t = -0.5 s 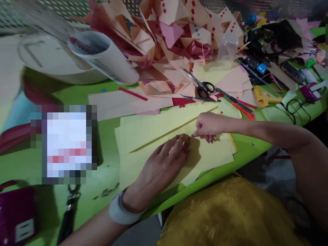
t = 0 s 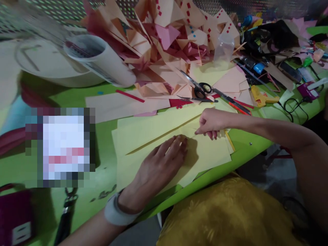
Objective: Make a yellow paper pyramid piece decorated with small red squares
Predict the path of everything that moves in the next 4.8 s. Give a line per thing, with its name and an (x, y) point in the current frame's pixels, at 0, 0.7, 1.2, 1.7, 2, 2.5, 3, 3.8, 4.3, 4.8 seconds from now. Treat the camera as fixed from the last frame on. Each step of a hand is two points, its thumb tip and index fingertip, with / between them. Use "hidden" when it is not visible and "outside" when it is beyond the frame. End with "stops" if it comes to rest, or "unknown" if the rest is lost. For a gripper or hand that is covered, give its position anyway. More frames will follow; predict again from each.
left hand: (177, 152)/(185, 146) (195, 138)/(180, 157) (173, 140)/(170, 140) (178, 154)/(178, 130) (175, 152)/(176, 130) (170, 153)/(177, 134) (173, 157)/(186, 144) (171, 155)/(184, 140) stops
right hand: (197, 135)/(208, 135) (196, 137)/(207, 136) (195, 138)/(207, 135) (190, 149)/(203, 147) (186, 145)/(185, 142) (183, 139)/(187, 139) (184, 139)/(188, 140) (187, 135)/(188, 135) (194, 134)/(194, 135) (196, 137)/(195, 137)

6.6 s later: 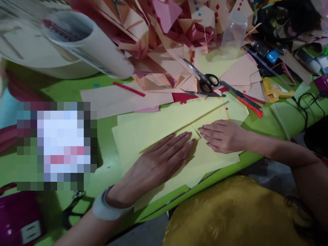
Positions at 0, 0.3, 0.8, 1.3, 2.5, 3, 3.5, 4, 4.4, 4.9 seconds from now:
folded yellow paper piece: (195, 131) (195, 130) (194, 130) (194, 130) (193, 130) (194, 130) (193, 130) (192, 132) (194, 130) (192, 124)
left hand: (185, 156)/(199, 142) (184, 155)/(199, 141) (184, 154)/(198, 140) (185, 154)/(196, 140) (177, 162)/(190, 149) (190, 158)/(190, 153) (176, 172)/(187, 154) (191, 172)/(195, 148) (190, 170)/(194, 147) (169, 135)/(173, 119)
right hand: (208, 144)/(200, 136) (207, 144)/(200, 136) (207, 142)/(200, 136) (206, 144)/(198, 136) (203, 154)/(196, 137) (202, 152)/(199, 137) (202, 151)/(196, 137) (195, 141)/(209, 145) (206, 136)/(216, 140) (202, 117)/(198, 119)

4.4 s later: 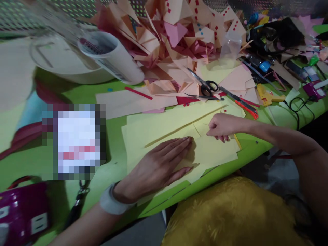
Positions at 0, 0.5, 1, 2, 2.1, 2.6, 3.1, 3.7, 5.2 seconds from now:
folded yellow paper piece: (195, 130) (193, 124) (191, 127) (183, 118) (185, 118) (192, 130) (194, 132) stops
left hand: (191, 167)/(195, 144) (174, 132)/(177, 119) (195, 122)/(188, 131) (186, 117)/(179, 128) (186, 116)/(180, 127) (190, 134)/(184, 147) (186, 150)/(195, 141) (185, 150)/(193, 142) (182, 146)/(191, 137)
right hand: (206, 135)/(216, 139) (202, 118)/(199, 120) (201, 124)/(189, 119) (205, 117)/(196, 115) (202, 115)/(200, 113) (196, 131)/(203, 127) (200, 131)/(201, 128) (200, 130)/(195, 131) (202, 134)/(198, 134)

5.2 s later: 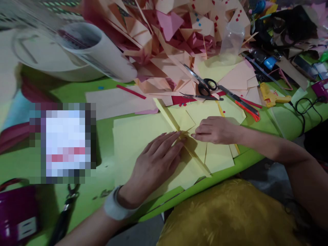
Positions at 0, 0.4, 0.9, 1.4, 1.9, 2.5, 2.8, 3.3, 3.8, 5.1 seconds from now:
left hand: (178, 150)/(186, 140) (183, 151)/(191, 138) (184, 150)/(191, 138) (185, 151)/(192, 139) (184, 149)/(192, 137) (184, 147)/(192, 136) (186, 146)/(194, 136) (186, 148)/(192, 137) (187, 129)/(177, 107) unknown
right hand: (198, 136)/(194, 136) (198, 135)/(195, 136) (198, 134)/(197, 133) (201, 139)/(199, 135) (202, 140)/(200, 136) (203, 141)/(204, 138) (210, 137)/(210, 135) (195, 135)/(208, 136) (194, 136)/(208, 137) (196, 133)/(208, 135)

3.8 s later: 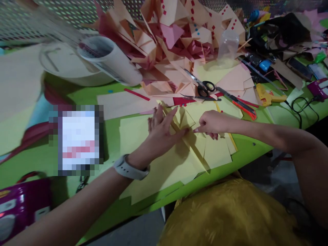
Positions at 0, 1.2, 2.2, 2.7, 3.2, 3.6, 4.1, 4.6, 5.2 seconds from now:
folded yellow paper piece: (191, 135) (191, 133) (167, 140) (183, 138) (193, 137) (194, 139) (193, 139) (196, 137) (196, 136)
right hand: (193, 134)/(206, 135) (195, 131)/(206, 134) (191, 128)/(181, 132) (199, 141)/(195, 144) (205, 136)/(208, 134) (203, 134)/(206, 135) (205, 130)/(206, 132) (207, 130)/(207, 133) (202, 130)/(206, 132)

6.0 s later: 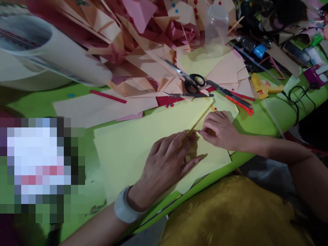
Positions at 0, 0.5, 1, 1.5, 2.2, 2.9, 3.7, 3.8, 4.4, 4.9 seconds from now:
folded yellow paper piece: (191, 139) (191, 137) (191, 137) (191, 137) (188, 140) (186, 140) (185, 140) (185, 141) (162, 156) (170, 139)
left hand: (199, 157)/(196, 136) (199, 157)/(197, 134) (199, 157)/(198, 133) (199, 157)/(198, 132) (186, 139)/(184, 117) (196, 134)/(188, 107) (181, 137)/(178, 132) (184, 140)/(180, 138) (177, 129)/(183, 139) (173, 132)/(181, 136)
right hand: (199, 131)/(205, 133) (204, 151)/(199, 139) (202, 156)/(198, 134) (200, 156)/(200, 134) (200, 155)/(203, 138) (201, 153)/(201, 137) (202, 140)/(204, 136) (203, 136)/(203, 136) (198, 141)/(199, 138) (191, 134)/(181, 131)

